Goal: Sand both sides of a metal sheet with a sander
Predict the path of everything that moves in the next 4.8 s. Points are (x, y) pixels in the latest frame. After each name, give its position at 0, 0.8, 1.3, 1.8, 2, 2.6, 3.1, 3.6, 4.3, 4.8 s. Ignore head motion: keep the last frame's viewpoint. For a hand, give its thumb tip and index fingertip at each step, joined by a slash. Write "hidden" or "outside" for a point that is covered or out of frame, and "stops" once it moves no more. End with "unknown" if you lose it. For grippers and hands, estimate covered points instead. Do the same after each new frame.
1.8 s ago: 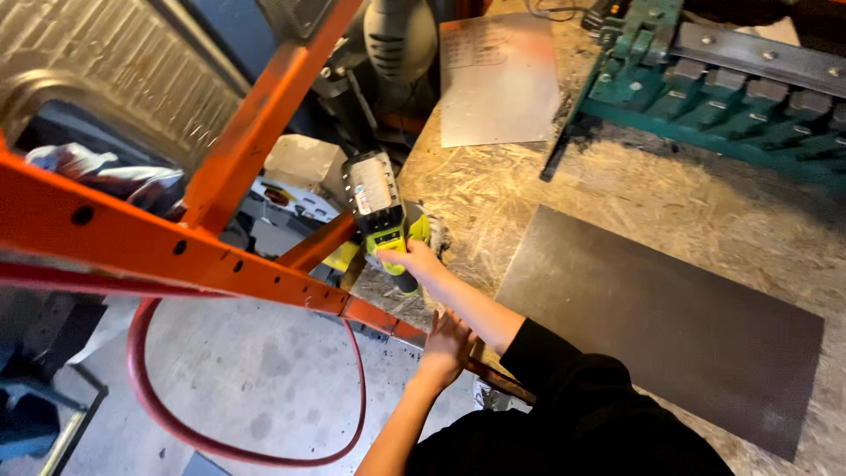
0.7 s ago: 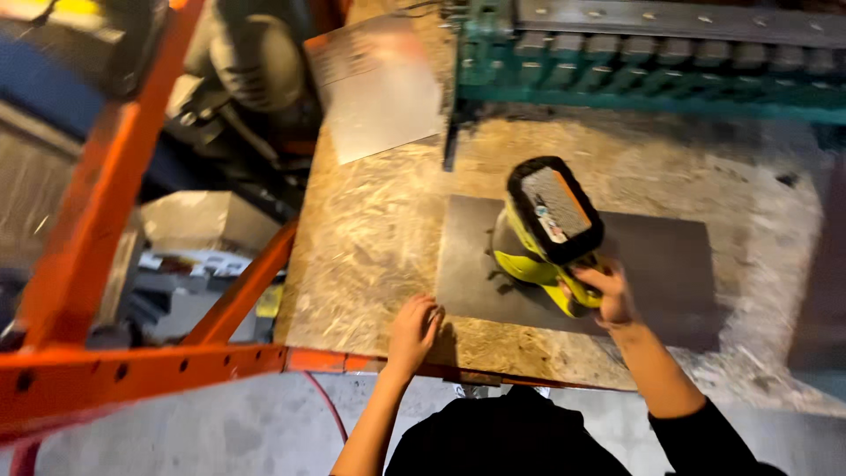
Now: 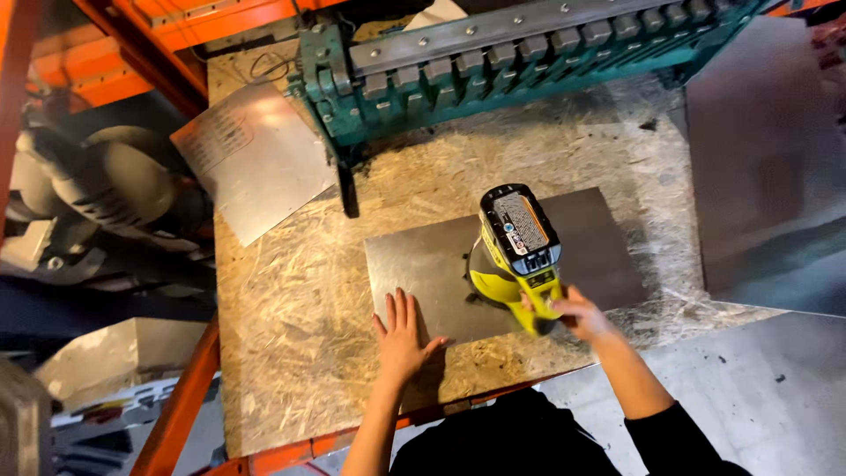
yellow-green and black cordless sander: (514, 255) (515, 259) (514, 259) (523, 253) (525, 249) (537, 245) (527, 238) (507, 226) (499, 226) (521, 219)
right hand: (546, 297)/(534, 285) (535, 319)/(529, 300) (536, 312)/(530, 298) (534, 307)/(539, 286) (520, 290)/(575, 256) (540, 271)/(578, 244) (537, 259)/(577, 221) (513, 252)/(553, 226) (515, 246)/(543, 213) (532, 247)/(562, 226)

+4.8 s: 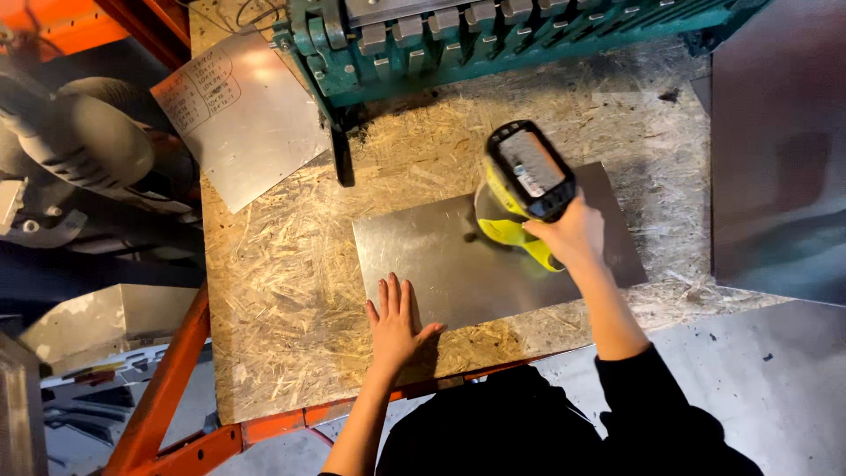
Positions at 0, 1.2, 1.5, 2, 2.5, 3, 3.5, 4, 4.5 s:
yellow-green and black cordless sander: (524, 193) (534, 261) (514, 252) (573, 243) (589, 259) (571, 254) (559, 218) (554, 228) (522, 213)
right hand: (533, 223)/(566, 202) (551, 300)/(572, 278) (528, 292)/(559, 262) (577, 285)/(610, 266) (596, 296)/(620, 287) (586, 294)/(606, 279) (560, 252)/(593, 227) (567, 262)/(593, 251) (534, 242)/(564, 207)

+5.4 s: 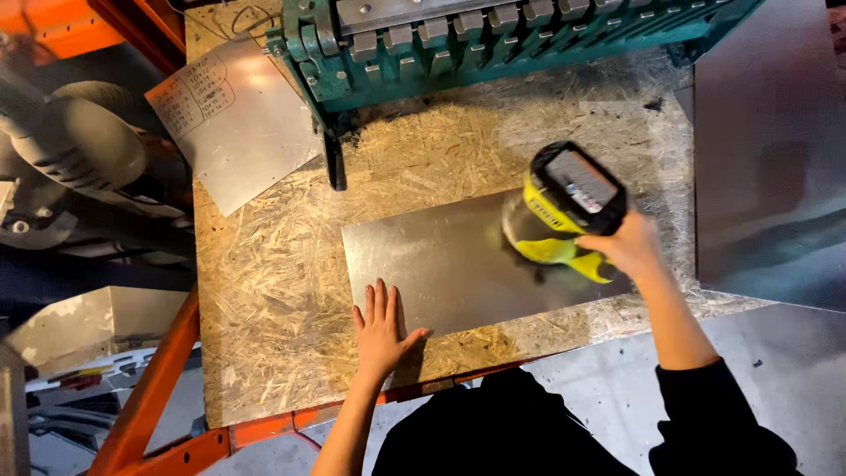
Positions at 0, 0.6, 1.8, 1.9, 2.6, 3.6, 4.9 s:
yellow-green and black cordless sander: (564, 209) (582, 190) (637, 171) (636, 166) (602, 202) (581, 233) (657, 239)
right hand: (573, 240)/(598, 223) (590, 214)/(616, 200) (635, 196)/(678, 179) (634, 189)/(677, 177) (603, 238)/(631, 210) (585, 268)/(619, 246) (661, 275)/(704, 256)

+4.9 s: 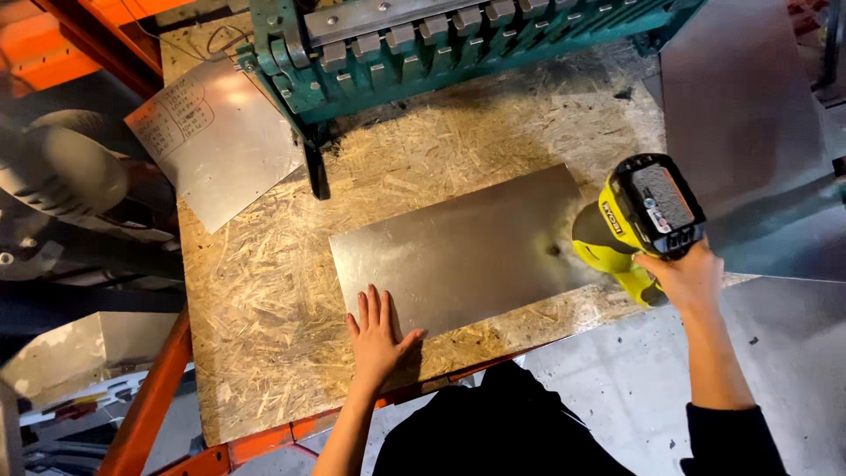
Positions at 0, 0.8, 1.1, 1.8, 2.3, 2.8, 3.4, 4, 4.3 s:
yellow-green and black cordless sander: (636, 225) (603, 218) (600, 193) (621, 208) (585, 188) (557, 194) (508, 215) (494, 251) (525, 212)
right hand: (642, 259)/(682, 238) (620, 249)/(636, 227) (605, 227)/(639, 205) (623, 240)/(647, 223) (594, 211)/(627, 178) (572, 207)/(603, 198) (524, 234)/(549, 211) (514, 278)/(534, 256) (540, 246)/(556, 231)

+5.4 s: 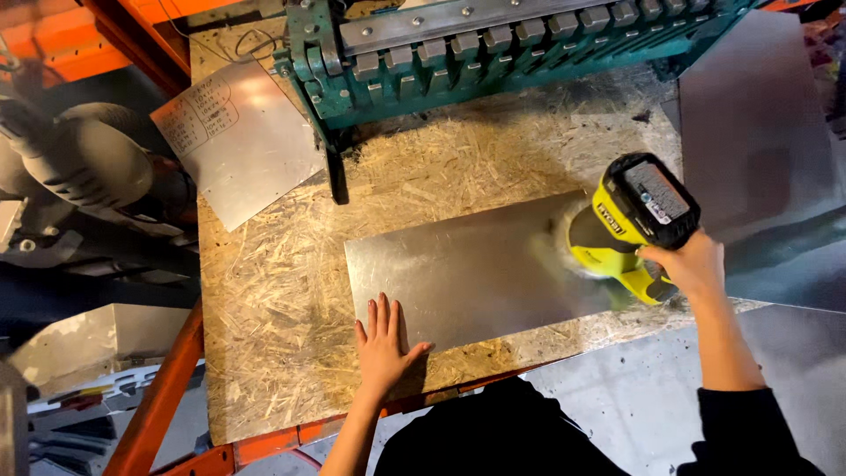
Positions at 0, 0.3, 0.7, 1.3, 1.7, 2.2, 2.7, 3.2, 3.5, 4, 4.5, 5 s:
yellow-green and black cordless sander: (631, 223) (633, 192) (603, 230) (630, 232) (632, 241) (628, 254) (609, 244) (554, 247) (501, 268) (553, 270) (524, 267) (471, 262)
left hand: (429, 343)/(395, 299) (429, 343)/(395, 298) (427, 340)/(393, 298) (426, 342)/(392, 300) (427, 341)/(392, 299) (427, 340)/(391, 297) (426, 341)/(390, 298) (427, 342)/(392, 299) (425, 342)/(390, 299) (423, 343)/(390, 299) (422, 344)/(390, 298) (469, 311)/(466, 299)
right hand: (640, 252)/(663, 233) (636, 221)/(662, 215) (620, 260)/(643, 221) (634, 262)/(671, 241) (636, 273)/(666, 250) (639, 287)/(661, 262) (620, 278)/(642, 257) (560, 286)/(584, 262) (520, 306)/(546, 278) (558, 308)/(590, 290) (526, 303)/(555, 288) (487, 290)/(506, 301)

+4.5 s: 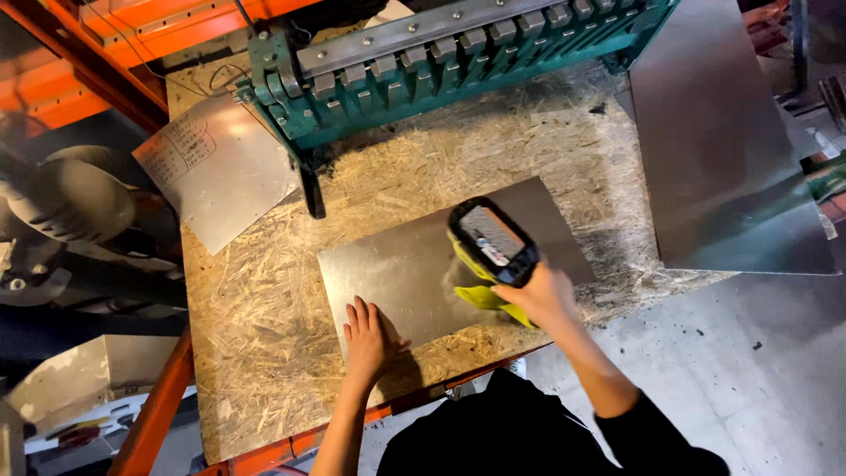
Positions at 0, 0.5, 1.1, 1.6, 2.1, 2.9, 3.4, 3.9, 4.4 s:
yellow-green and black cordless sander: (489, 257) (438, 256) (408, 273) (388, 250) (428, 212) (446, 217) (409, 214) (389, 247) (434, 213)
left hand: (406, 345)/(371, 302) (439, 302)/(437, 292) (452, 301)/(414, 284) (402, 294)/(372, 276) (427, 255)/(404, 236) (442, 261)/(420, 242) (418, 255)/(392, 241) (396, 289)/(367, 270) (437, 259)/(410, 242)
right hand: (493, 290)/(522, 274) (456, 282)/(475, 290) (521, 265)/(525, 233) (532, 266)/(528, 240) (510, 252)/(515, 222) (512, 252)/(516, 218) (515, 249)/(520, 220) (516, 253)/(521, 223) (511, 256)/(516, 220)

